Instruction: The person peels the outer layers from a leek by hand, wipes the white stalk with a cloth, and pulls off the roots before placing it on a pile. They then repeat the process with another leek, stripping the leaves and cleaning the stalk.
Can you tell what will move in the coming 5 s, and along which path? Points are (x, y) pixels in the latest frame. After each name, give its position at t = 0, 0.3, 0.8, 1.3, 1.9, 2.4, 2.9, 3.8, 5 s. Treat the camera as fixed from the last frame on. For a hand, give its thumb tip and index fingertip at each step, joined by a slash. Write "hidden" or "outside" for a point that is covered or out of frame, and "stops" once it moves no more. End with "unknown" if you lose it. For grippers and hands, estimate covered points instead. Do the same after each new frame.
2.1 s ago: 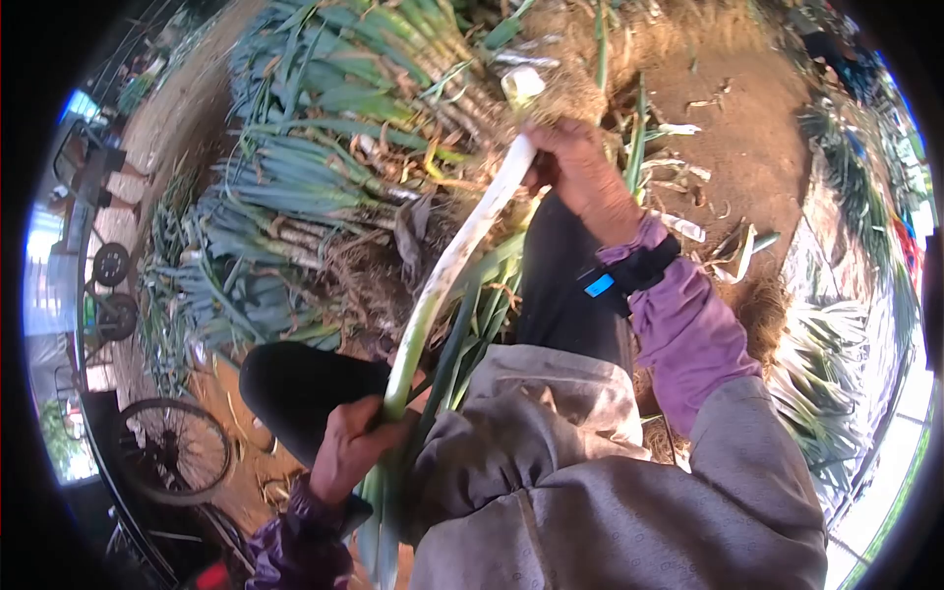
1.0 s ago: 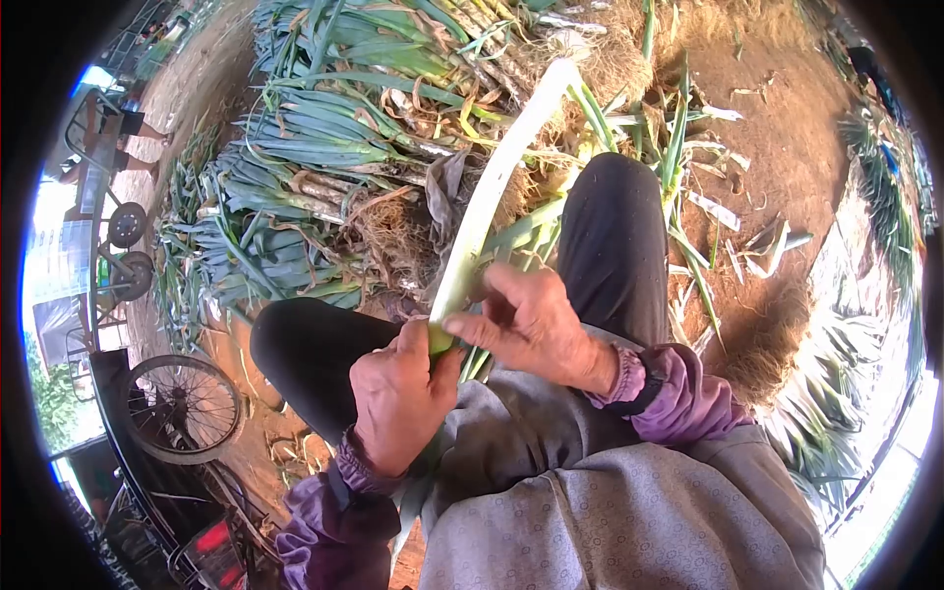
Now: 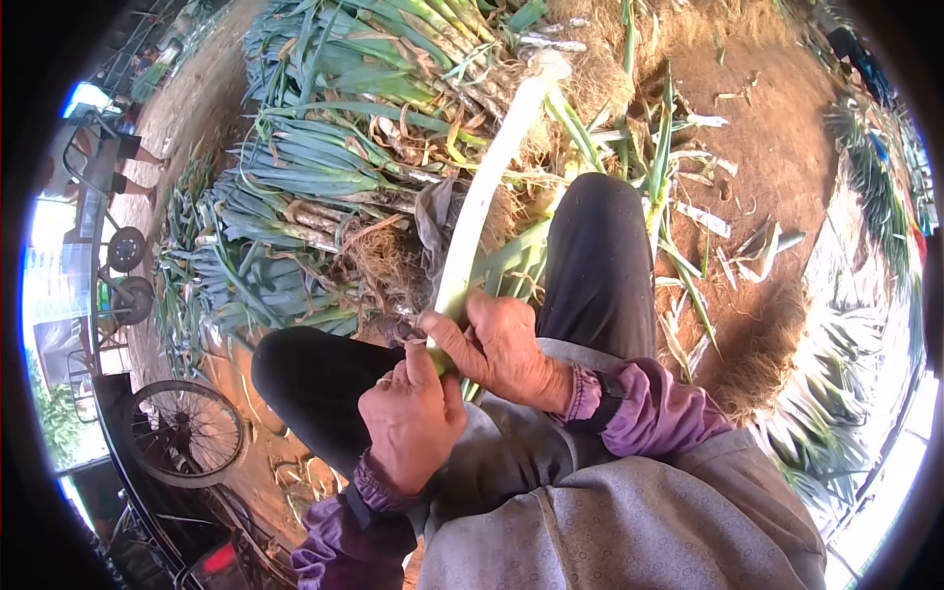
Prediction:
leek with long white stalk: (463, 248) (455, 251) (369, 259) (387, 246) (409, 249) (393, 264) (395, 302) (416, 314) (403, 278)
left hand: (448, 376)/(425, 348) (449, 372)/(431, 349) (355, 318)/(390, 331) (356, 313)/(413, 356) (421, 374)/(414, 363) (405, 381)/(398, 365) (351, 403)/(330, 387) (356, 404)/(339, 388) (297, 397)/(277, 367)
right hand: (431, 323)/(463, 327) (449, 311)/(465, 312) (505, 240)/(518, 248) (431, 298)/(459, 289) (387, 310)/(406, 303) (414, 305)/(443, 292) (469, 224)/(453, 205) (493, 223)/(488, 207) (551, 173)/(534, 143)

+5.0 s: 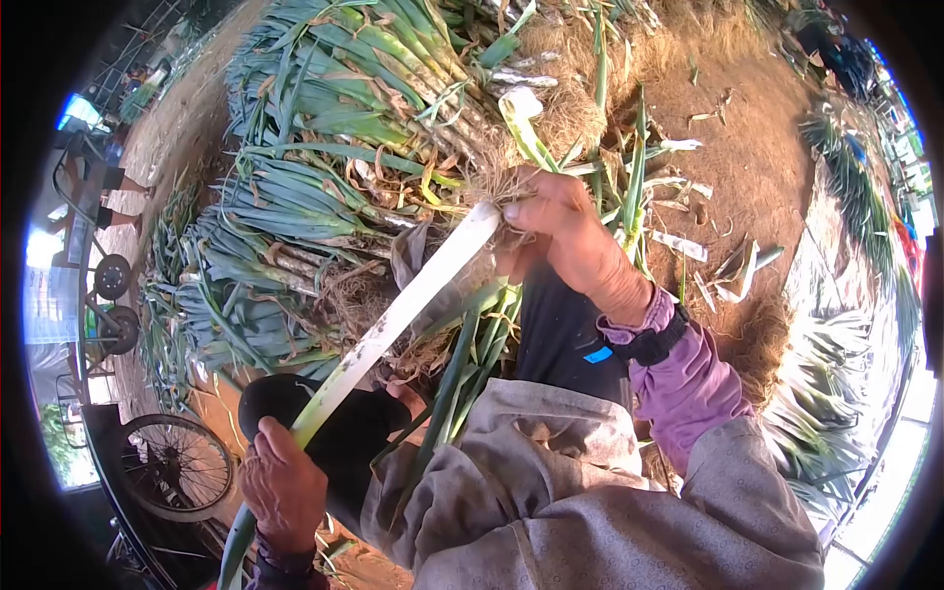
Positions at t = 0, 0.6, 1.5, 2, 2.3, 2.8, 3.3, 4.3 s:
leek with long white stalk: (376, 339) (368, 335) (357, 323) (376, 327) (388, 340) (369, 336) (375, 339) (390, 352)
left hand: (285, 447)/(264, 420) (247, 438)/(226, 410) (236, 433)/(218, 398) (281, 444)/(269, 421) (326, 482)/(305, 457) (301, 443)/(289, 431) (308, 450)/(293, 430) (333, 481)/(321, 461)
right hand: (515, 231)/(499, 200) (508, 230)/(494, 226) (506, 226)/(482, 217) (492, 208)/(488, 193) (487, 221)/(480, 192) (460, 207)/(445, 210) (457, 236)/(439, 207) (462, 238)/(454, 231)

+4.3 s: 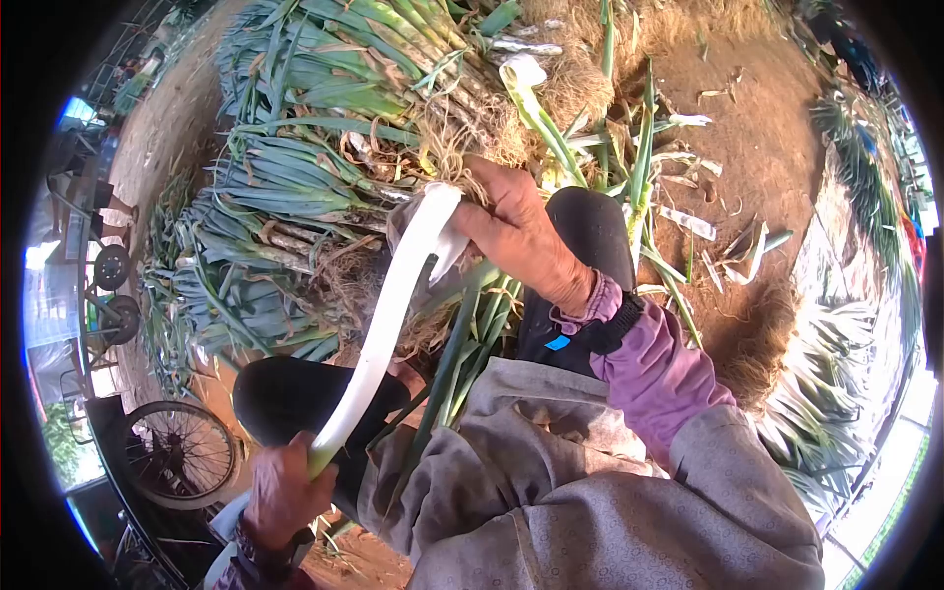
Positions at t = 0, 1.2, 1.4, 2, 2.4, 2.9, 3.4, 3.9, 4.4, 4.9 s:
leek with long white stalk: (381, 336) (355, 336) (347, 324) (334, 321) (269, 311) (262, 315) (297, 301) (388, 311) (314, 307) (330, 305)
grey wiping cloth: (398, 224) (398, 224) (398, 224) (398, 224) (398, 224) (406, 239) (369, 234) (359, 267) (352, 317) (324, 322)
left hand: (326, 470)/(313, 450) (347, 474)/(375, 461) (331, 440)/(338, 432) (323, 429)/(328, 430) (274, 403)/(296, 411) (283, 391)/(293, 387) (319, 400)/(316, 389) (401, 412)/(382, 387) (341, 417)/(321, 348) (350, 432)/(329, 366)
right hand: (455, 212)/(447, 204) (437, 195)/(427, 189) (436, 195)/(426, 194) (402, 185)/(401, 185) (410, 190)/(421, 176) (401, 272)/(413, 265) (401, 197)/(394, 203) (409, 155)/(370, 191) (363, 305)/(374, 314) (331, 393)/(317, 383)

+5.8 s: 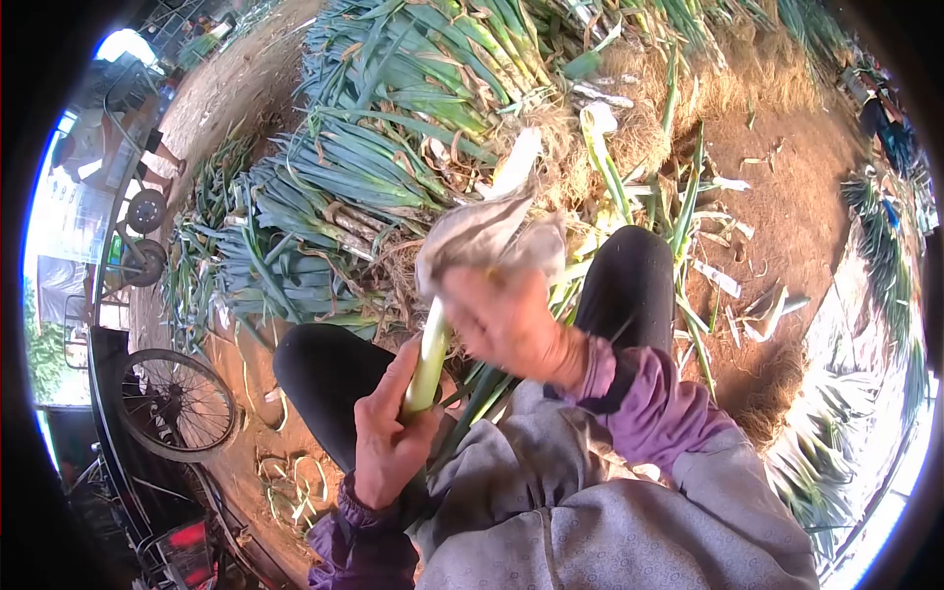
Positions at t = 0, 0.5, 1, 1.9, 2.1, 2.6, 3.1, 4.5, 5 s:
leek with long white stalk: (447, 302) (453, 295) (458, 297) (347, 353) (346, 399) (333, 407) (322, 409) (459, 334) (594, 305)
grey wiping cloth: (479, 240) (497, 186) (476, 229) (336, 428) (344, 338) (317, 413) (332, 338) hidden hidden
left hand: (430, 411)/(425, 338) (427, 413)/(458, 364) (453, 418)/(467, 362) (359, 470)/(367, 446) (359, 484)/(364, 441) (346, 488)/(353, 454) (331, 491)/(348, 453) (438, 414)/(457, 408) (470, 373)/(464, 359)
right hand: (462, 276)/(458, 276) (480, 250)/(478, 239) (475, 291)/(470, 276) (349, 400)/(341, 392) (338, 325)/(347, 295) (332, 402)/(329, 391) (338, 331)/(343, 317) (581, 339)/(580, 271) (687, 292)/(694, 295)

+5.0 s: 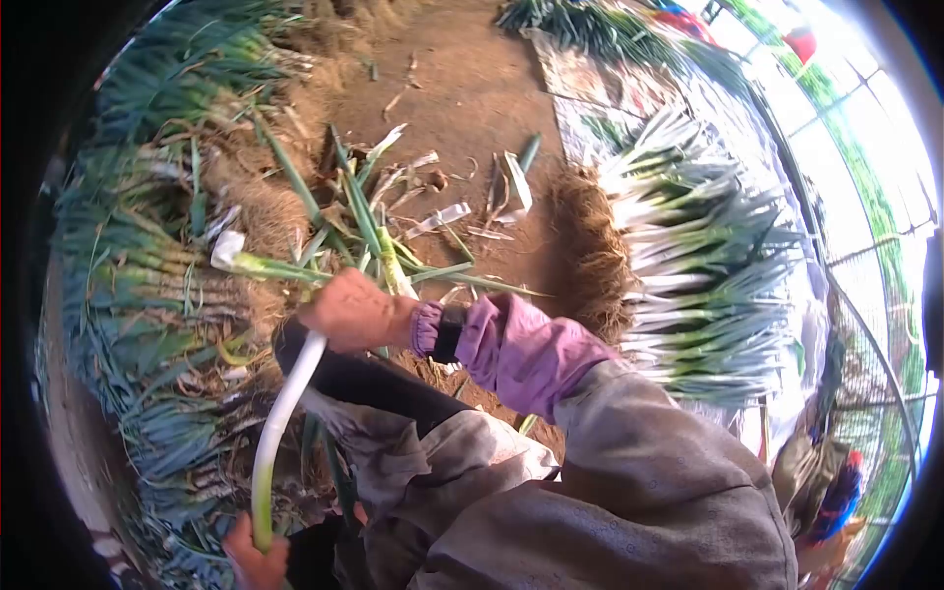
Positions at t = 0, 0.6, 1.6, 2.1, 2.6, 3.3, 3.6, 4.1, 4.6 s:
leek with long white stalk: (274, 428) (682, 239) (695, 297) hidden hidden hidden hidden hidden hidden
leek with dirty skin and broad leaves: hidden hidden hidden hidden (215, 407) (215, 407) (215, 407) (190, 390) (152, 360)
left hand: (275, 531)/(266, 526) (744, 182)/(773, 167) (331, 440)/(307, 395) (399, 412)/(392, 385) (419, 447)/(415, 420) (348, 493)/(336, 477) (276, 536)/(253, 513) (259, 521)/(242, 502) (179, 412)/(146, 403)
right hand: (334, 326)/(337, 324) (600, 249)/(593, 262) (600, 294)/(595, 294) (424, 280)/(433, 268) (245, 372)/(247, 356) (227, 467)/(232, 462) (225, 469)/(232, 459) (210, 369)/(219, 357) (152, 299)/(168, 286)

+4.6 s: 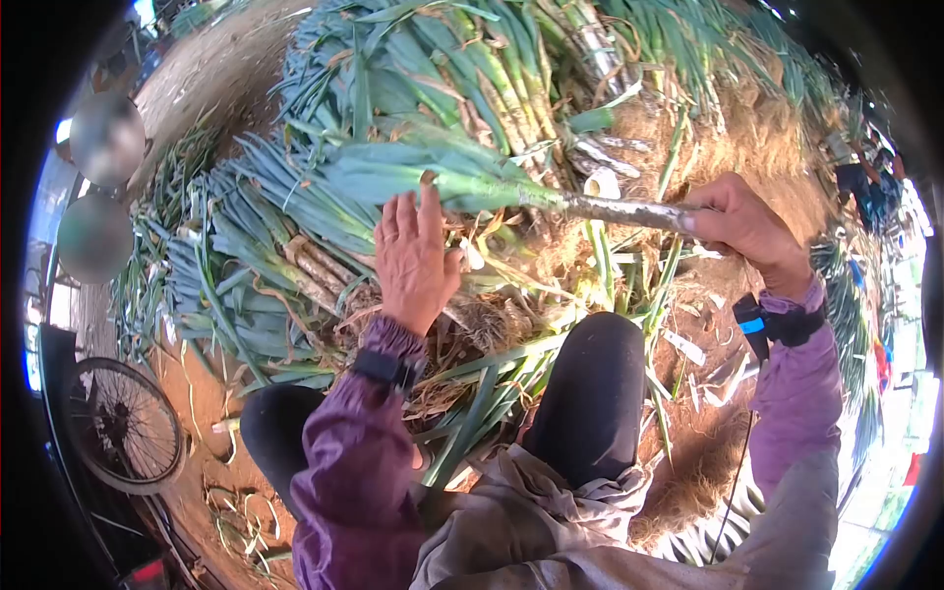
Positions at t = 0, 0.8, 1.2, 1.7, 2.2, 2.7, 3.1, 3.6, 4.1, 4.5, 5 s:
leek with dirty skin and broad leaves: (531, 196) (577, 123) (484, 189) (422, 227) (238, 286) (376, 316) (438, 398) (423, 397) (424, 356) (433, 388) (366, 464)
left hand: (444, 245)/(429, 190) (469, 274)/(444, 227) (423, 409)/(405, 379) (377, 387)/(360, 391) (229, 365)/(236, 366) (363, 505)/(359, 496) (394, 515)/(374, 502) (393, 477)/(395, 459) (388, 415)/(380, 400) (397, 461)/(387, 451) (354, 537)/(339, 543)
right hand: (682, 221)/(704, 245) (800, 177)/(731, 153) (487, 352)/(437, 332) (425, 357)/(417, 365) (754, 229)/(745, 239) (443, 454)/(470, 411) (461, 456)/(449, 445) (464, 412)/(461, 399) (445, 350)/(465, 344) (596, 216)/(586, 231) (733, 218)/(724, 222)

